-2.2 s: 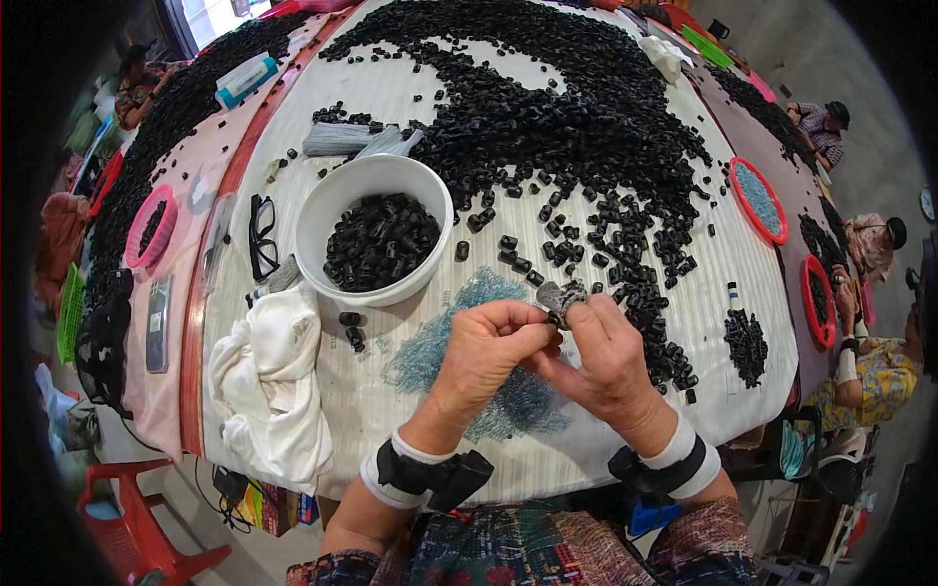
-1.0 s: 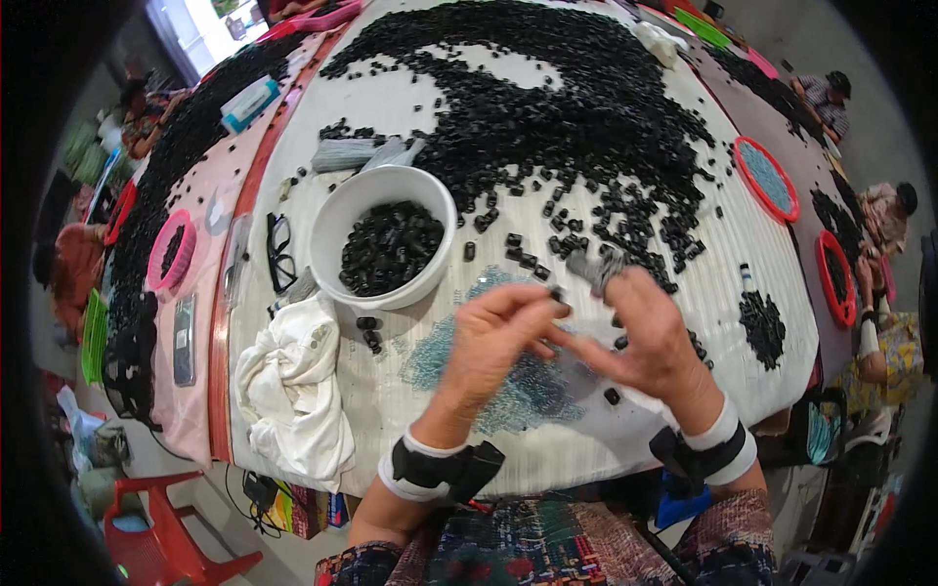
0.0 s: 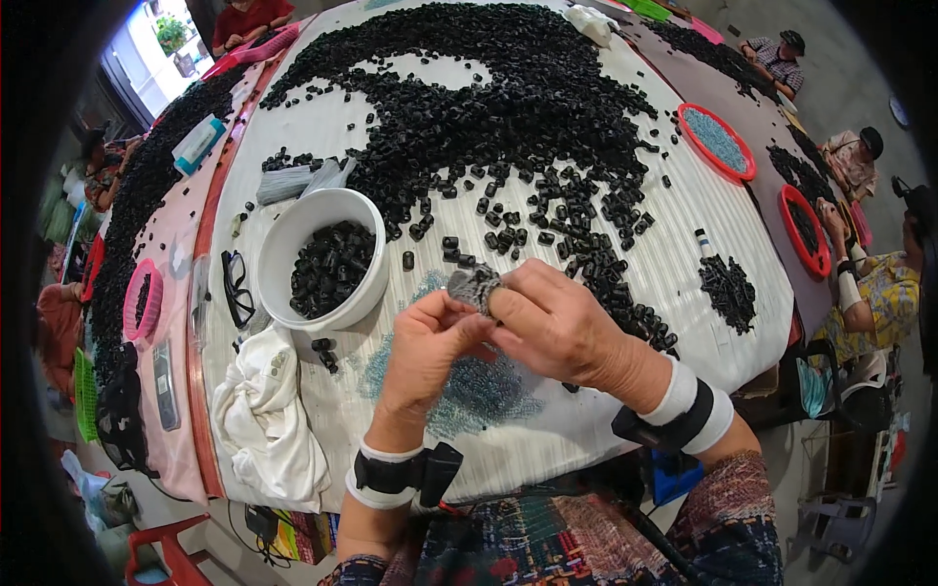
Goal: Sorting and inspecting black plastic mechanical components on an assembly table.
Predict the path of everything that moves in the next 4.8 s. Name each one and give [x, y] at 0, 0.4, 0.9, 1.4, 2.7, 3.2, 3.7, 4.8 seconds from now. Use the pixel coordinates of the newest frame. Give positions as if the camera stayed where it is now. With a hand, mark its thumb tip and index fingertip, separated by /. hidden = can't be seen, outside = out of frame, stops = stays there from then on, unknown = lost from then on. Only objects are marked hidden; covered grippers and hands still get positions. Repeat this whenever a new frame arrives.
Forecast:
black plastic cap: [511, 282] [477, 297] [479, 299] [506, 315] [475, 287] [477, 290] [484, 291] [501, 308]
left hand: [483, 318]/[485, 304] [470, 304]/[473, 292] [472, 307]/[477, 293] [500, 323]/[500, 308] [475, 301]/[479, 287] [471, 297]/[476, 286] [477, 302]/[482, 287] [501, 318]/[500, 303]
right hand: [506, 325]/[495, 295] [576, 341]/[565, 330] [556, 349]/[545, 338] [567, 326]/[564, 309] [560, 255]/[548, 232] [554, 286]/[554, 283] [546, 285]/[545, 277] [520, 297]/[526, 284]

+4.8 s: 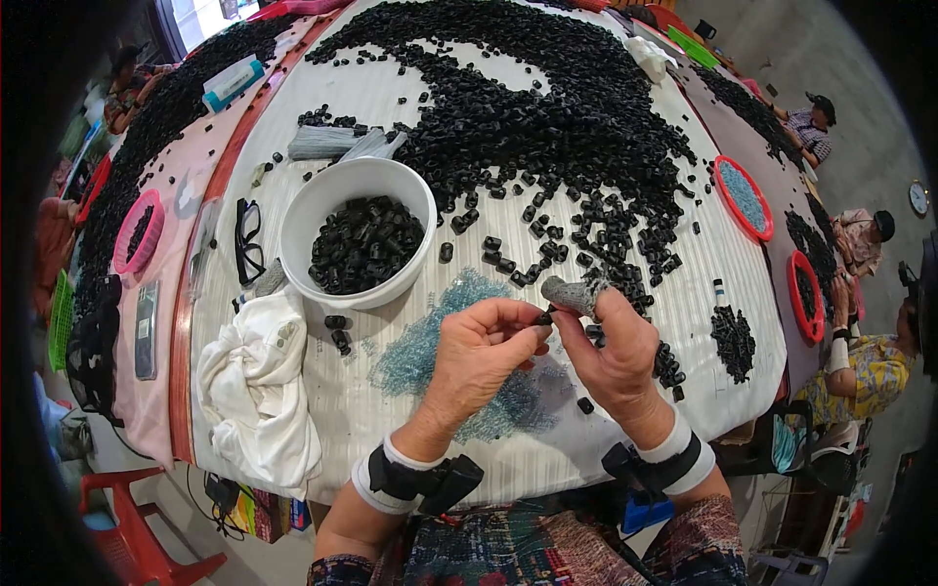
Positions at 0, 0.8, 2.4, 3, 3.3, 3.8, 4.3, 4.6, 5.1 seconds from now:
black plastic cap: [585, 406] hidden [584, 397] [568, 362] [540, 341] [503, 287] [510, 293] stops
left hand: [540, 330]/[538, 314] [533, 327]/[534, 325] [350, 234]/[360, 227] [525, 319]/[526, 316] [529, 335]/[530, 322] [492, 297]/[494, 281] [501, 300]/[505, 285] stops
right hand: [563, 313]/[575, 302] [541, 340]/[562, 314] [580, 407]/[587, 388] [568, 377]/[575, 351] [565, 344]/[573, 315] [570, 276]/[558, 258] [599, 312]/[598, 297] [559, 303]/[556, 293] [575, 329]/[575, 321]

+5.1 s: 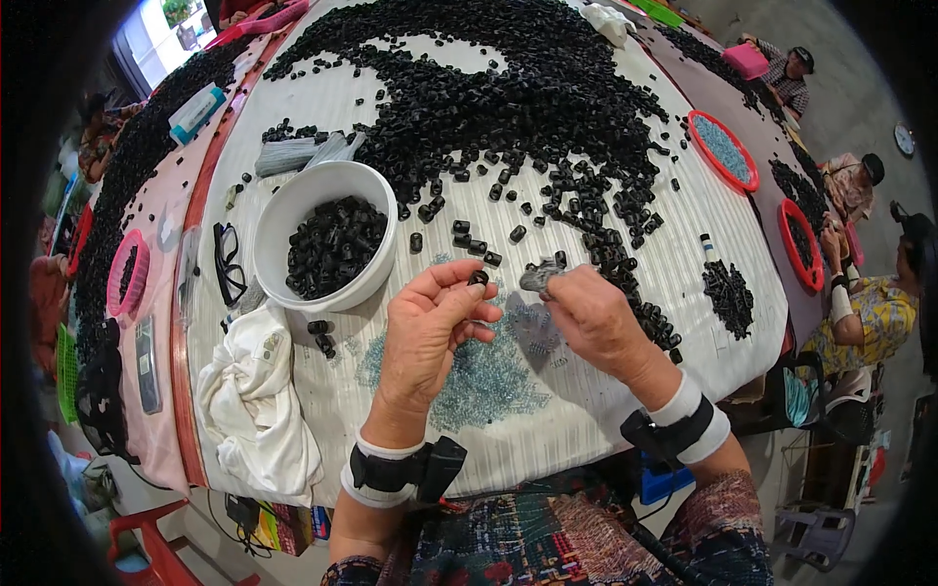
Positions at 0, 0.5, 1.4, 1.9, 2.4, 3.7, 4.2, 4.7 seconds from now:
black plastic cap: [479, 278] [478, 278] [510, 299] [522, 308] [529, 307] [507, 290] [518, 297] [520, 300]
left hand: [475, 285]/[476, 271] [476, 285]/[479, 271] [509, 307]/[509, 291] [526, 320]/[520, 308] [524, 317]/[525, 301] [506, 302]/[506, 287] [514, 308]/[516, 293] [517, 310]/[521, 295]
right hand: [556, 304]/[554, 295] [541, 299]/[525, 280] [555, 306]/[557, 287] [556, 315]/[543, 293] [558, 303]/[550, 282] [547, 271]/[545, 257] [537, 289]/[547, 283] [535, 294]/[539, 275]

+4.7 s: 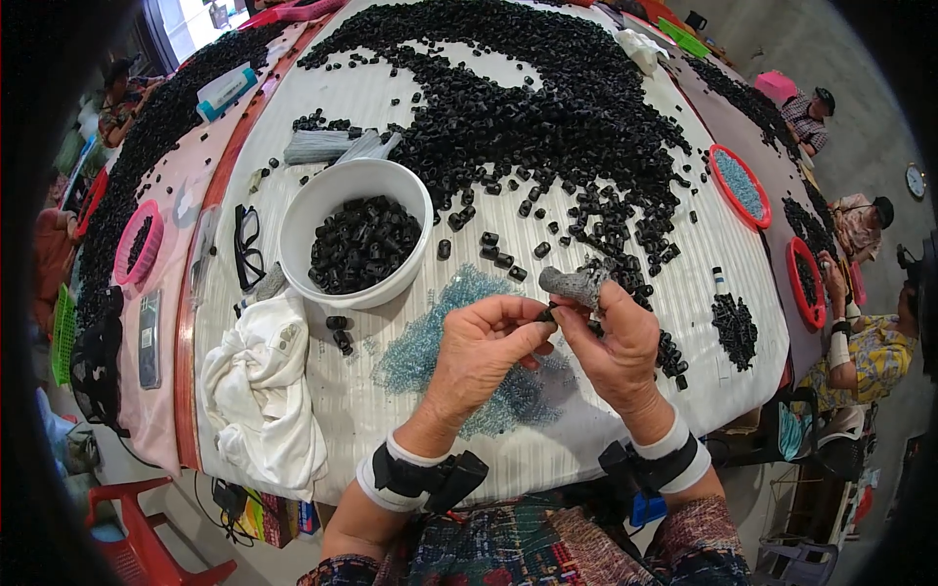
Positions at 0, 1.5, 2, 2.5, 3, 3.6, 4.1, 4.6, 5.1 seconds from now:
black plastic cap: [547, 315] [549, 321] [558, 333] hidden hidden hidden hidden hidden hidden
black plastic cap: hidden hidden hidden [573, 296] [561, 310] [512, 287] [542, 314] [556, 323] [554, 322]
left hand: [543, 324]/[547, 310] [534, 313]/[544, 318] [546, 328]/[551, 326] [346, 237]/[359, 228] [514, 292]/[513, 286] [507, 294]/[511, 281] [537, 323]/[539, 308] [551, 334]/[550, 318] [545, 331]/[547, 316]
right hand: [562, 311]/[569, 292] [547, 335]/[566, 317] [552, 339]/[572, 331] [598, 295]/[599, 274] [567, 319]/[569, 296] [583, 337]/[573, 322] [580, 318]/[582, 292] [567, 324]/[573, 296] [600, 303]/[605, 289]

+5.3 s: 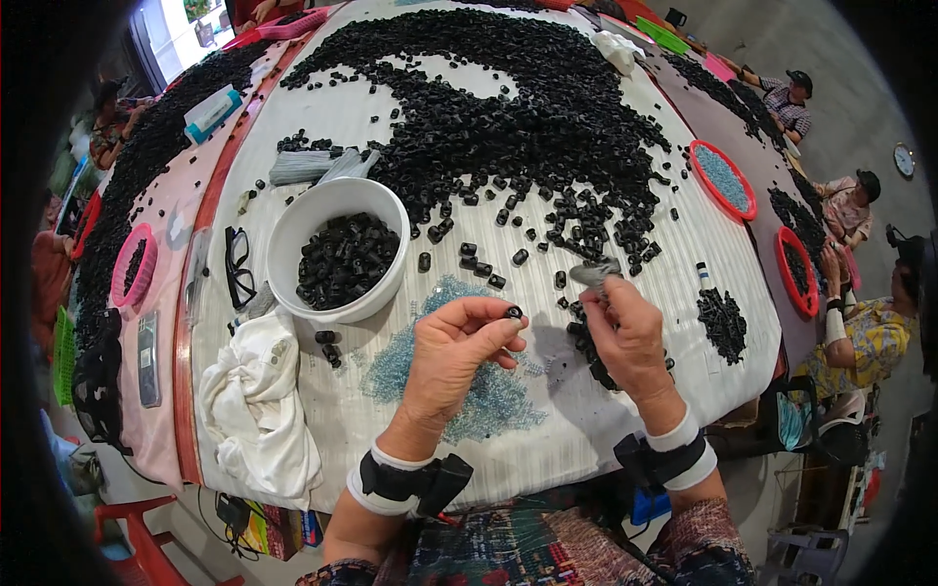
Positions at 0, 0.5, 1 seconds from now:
right hand: [593, 302]/[592, 292] [567, 296]/[563, 291] [565, 297]/[560, 289]

